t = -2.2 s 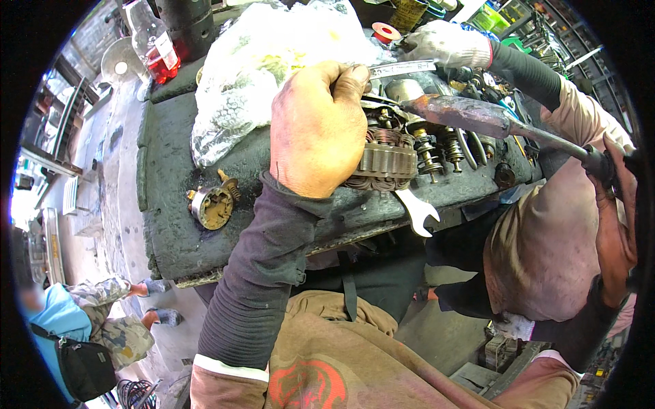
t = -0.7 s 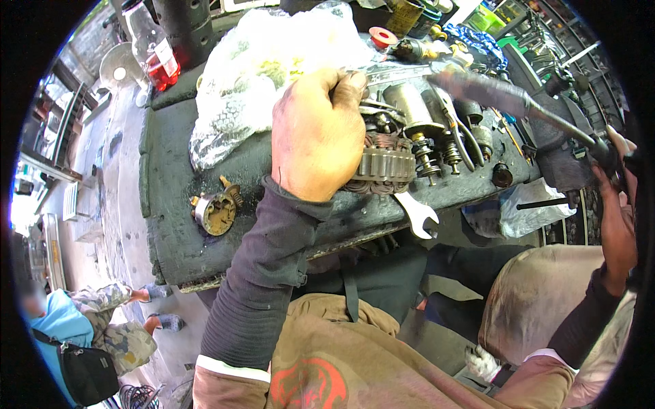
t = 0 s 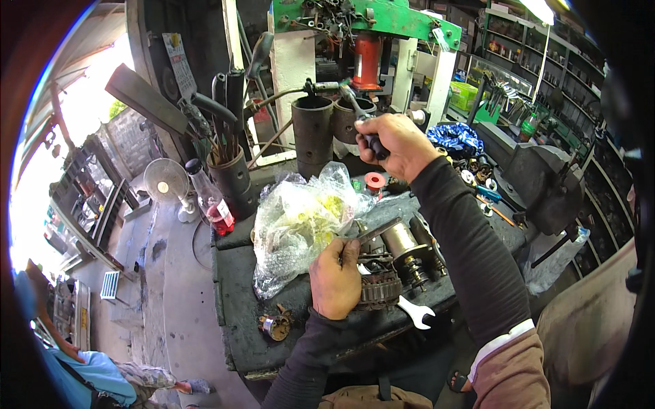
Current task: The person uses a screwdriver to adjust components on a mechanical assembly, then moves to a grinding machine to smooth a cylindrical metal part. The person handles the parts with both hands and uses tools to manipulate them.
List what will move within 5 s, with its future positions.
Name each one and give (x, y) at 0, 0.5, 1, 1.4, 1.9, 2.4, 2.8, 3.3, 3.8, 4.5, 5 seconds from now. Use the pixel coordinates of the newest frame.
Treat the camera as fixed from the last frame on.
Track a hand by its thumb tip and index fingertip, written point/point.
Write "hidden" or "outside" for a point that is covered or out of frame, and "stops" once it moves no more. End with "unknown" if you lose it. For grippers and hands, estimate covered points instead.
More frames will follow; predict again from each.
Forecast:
thin flat solder bar: (372, 233) (372, 232) (373, 234) (372, 233) (368, 231) (355, 225) (345, 238) (347, 255) (367, 251) (370, 255) (370, 268)
alternator stator assembly: (377, 285) (377, 285) (374, 290) (375, 291) (372, 291) (368, 289) (355, 302) (356, 303) (369, 297) (369, 301) (369, 306)
long-nose pliers: (434, 243) (434, 243) (434, 243) (434, 243) (434, 243) (434, 243) (434, 243) (434, 243) (437, 235) (436, 294) (408, 290)
left hand: (354, 241)/(350, 249) (355, 241)/(351, 248) (353, 244)/(351, 253) (354, 243)/(352, 252) (348, 241)/(354, 250) (332, 238)/(345, 240) (314, 253)/(319, 251) (318, 268)/(318, 266) (346, 257)/(343, 257) (349, 258)/(346, 258) (347, 275)/(344, 274)
right hand: (357, 121)/(360, 128) (420, 195)/(428, 167) (389, 317)/(408, 274) (389, 313)/(404, 276) (393, 310)/(402, 276) (387, 304)/(400, 273) (372, 314)/(382, 284) (379, 316)/(383, 287) (434, 247)/(447, 236) (432, 313)/(442, 313) (394, 307)/(390, 308)

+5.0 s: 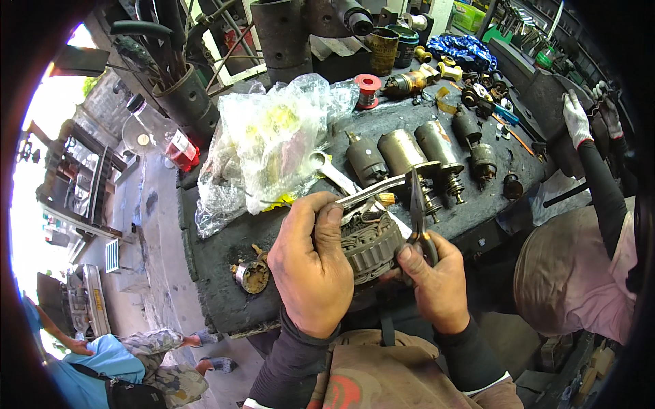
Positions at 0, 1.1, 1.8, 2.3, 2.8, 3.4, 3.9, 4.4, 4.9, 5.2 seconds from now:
thin flat solder bar: (366, 192) (379, 178) (381, 184) (387, 186) (387, 186) (382, 185) (383, 185) (383, 185) (387, 188) (386, 190)
alternator stator assembly: (368, 243) (381, 237) (385, 239) stops
long-nose pliers: (419, 223) (447, 211) (447, 222) (451, 223) (450, 219) (447, 216) (447, 214) (443, 222) (446, 220) (442, 212)
left hand: (335, 204)/(331, 203) (357, 187)/(350, 183) (370, 196)/(359, 183) (374, 200)/(364, 185) (375, 196)/(365, 183) (371, 197)/(364, 183) (369, 193)/(362, 182) (372, 196)/(362, 184) stops
right hand: (401, 247)/(395, 245) (466, 237)/(488, 233) (464, 256)/(494, 235) (468, 253)/(491, 233) (467, 245)/(485, 228) (466, 244)/(487, 221) (466, 240)/(488, 218) (457, 247)/(490, 237) (468, 243)/(490, 237) (463, 236)/(494, 226)

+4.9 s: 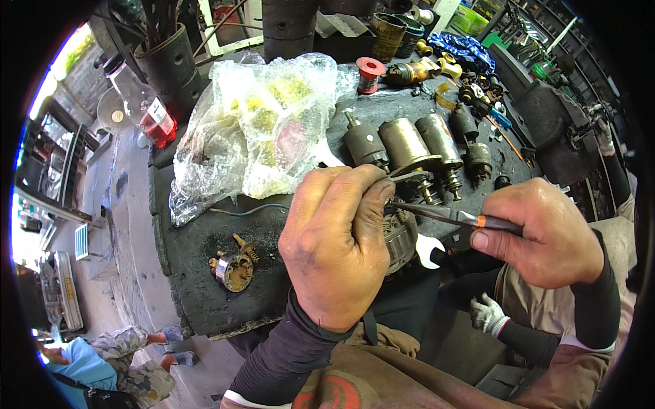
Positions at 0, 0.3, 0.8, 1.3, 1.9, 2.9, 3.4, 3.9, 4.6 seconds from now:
thin flat solder bar: (399, 178) (398, 181) (396, 182) (394, 184) (391, 188) (390, 190) (389, 192) (384, 194) (371, 192)
alternator stator assembly: (399, 238) (398, 237) (394, 235) (393, 239) (389, 240) (391, 242) (391, 240) (385, 242) (384, 233)
long-nose pliers: (463, 218) (462, 207) (470, 214) (464, 211) (460, 211) (464, 222) (462, 223) (457, 227) (490, 145)
left hand: (383, 187)/(375, 173) (381, 187)/(371, 176) (377, 191)/(367, 178) (370, 194)/(360, 184) (369, 198)/(359, 185) (367, 199)/(358, 188) (359, 203)/(350, 192) (356, 206)/(346, 196) (342, 200)/(330, 191)
right hand: (478, 243)/(497, 238) (474, 235)/(502, 227) (477, 247)/(499, 245) (489, 250)/(501, 231) (486, 255)/(500, 239) (473, 269)/(492, 259) (475, 268)/(491, 249) (465, 269)/(491, 259) (478, 160)/(488, 164)

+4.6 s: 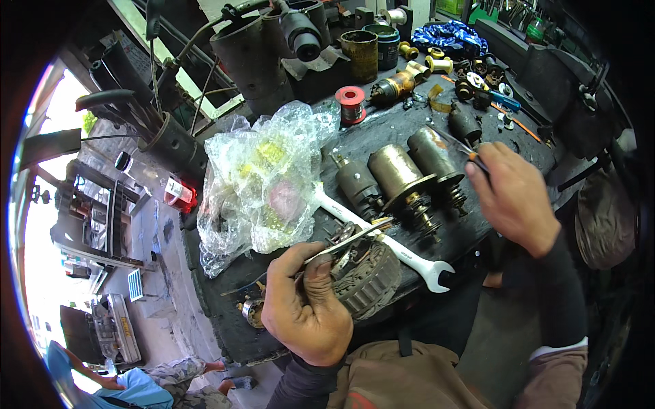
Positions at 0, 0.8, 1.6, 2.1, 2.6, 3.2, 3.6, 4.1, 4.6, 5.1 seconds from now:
large soldering iron: (293, 22) (281, 18) (459, 168) (448, 167) (453, 163) (424, 189) (418, 190) stops
thin flat solder bar: (346, 241) (320, 233) (302, 229) (303, 222) (301, 225) (294, 232) stops
alternator stator assembly: (363, 276) (343, 268) (330, 270) (328, 266) (328, 267) (325, 272) stops
long-nose pliers: (471, 155) hidden (445, 172) (445, 172) (445, 172) hidden hidden hidden hidden hidden
left hand: (318, 255)/(310, 247) (290, 244)/(287, 242) (270, 249)/(267, 240) (273, 242)/(270, 235) (269, 244)/(268, 236) (265, 246)/(264, 238) (269, 246)/(265, 237) (265, 249)/(261, 240) (263, 251)/(260, 243) (260, 251)/(258, 245)
right hand: (471, 170)/(484, 170) (293, 14)/(285, 47) (532, 181)/(519, 137) (533, 170)/(517, 127) (539, 164)/(519, 122) (528, 167)/(495, 116) (520, 164)/(482, 115) (521, 156)/(477, 110) (527, 157)/(481, 108) (533, 152)/(477, 105)

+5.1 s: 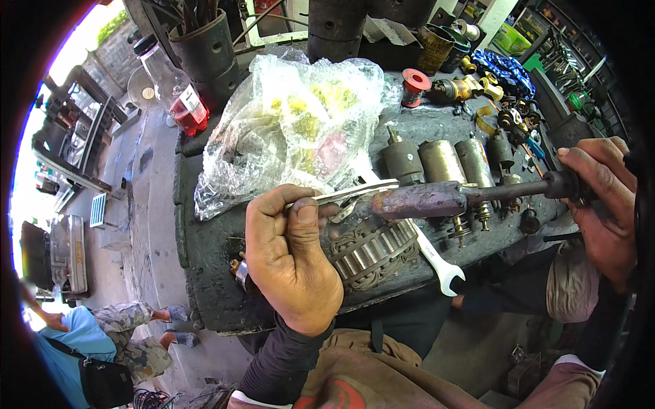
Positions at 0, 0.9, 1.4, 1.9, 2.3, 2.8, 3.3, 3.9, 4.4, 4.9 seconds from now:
large soldering iron: (483, 194) (486, 194) (478, 189) (517, 188) (509, 178) (506, 182) (502, 191) (489, 192) (490, 194) (508, 190)
right hand: (578, 204)/(566, 152) (579, 201)/(569, 150) (581, 166)/(566, 143) (588, 185)/(586, 154) (588, 202)/(581, 154) (578, 206)/(575, 160) (590, 203)/(584, 156) (586, 184)/(569, 147) (588, 177)/(571, 146) (587, 182)/(582, 147)

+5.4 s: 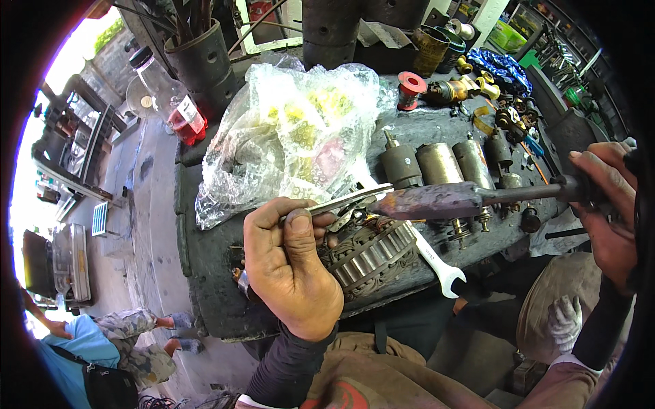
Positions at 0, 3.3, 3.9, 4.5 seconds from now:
thin flat solder bar: (344, 200) hidden (341, 136) hidden
left hand: (298, 211)/(294, 202) (336, 184)/(330, 183) (304, 155)/(299, 152) (316, 112)/(315, 109)

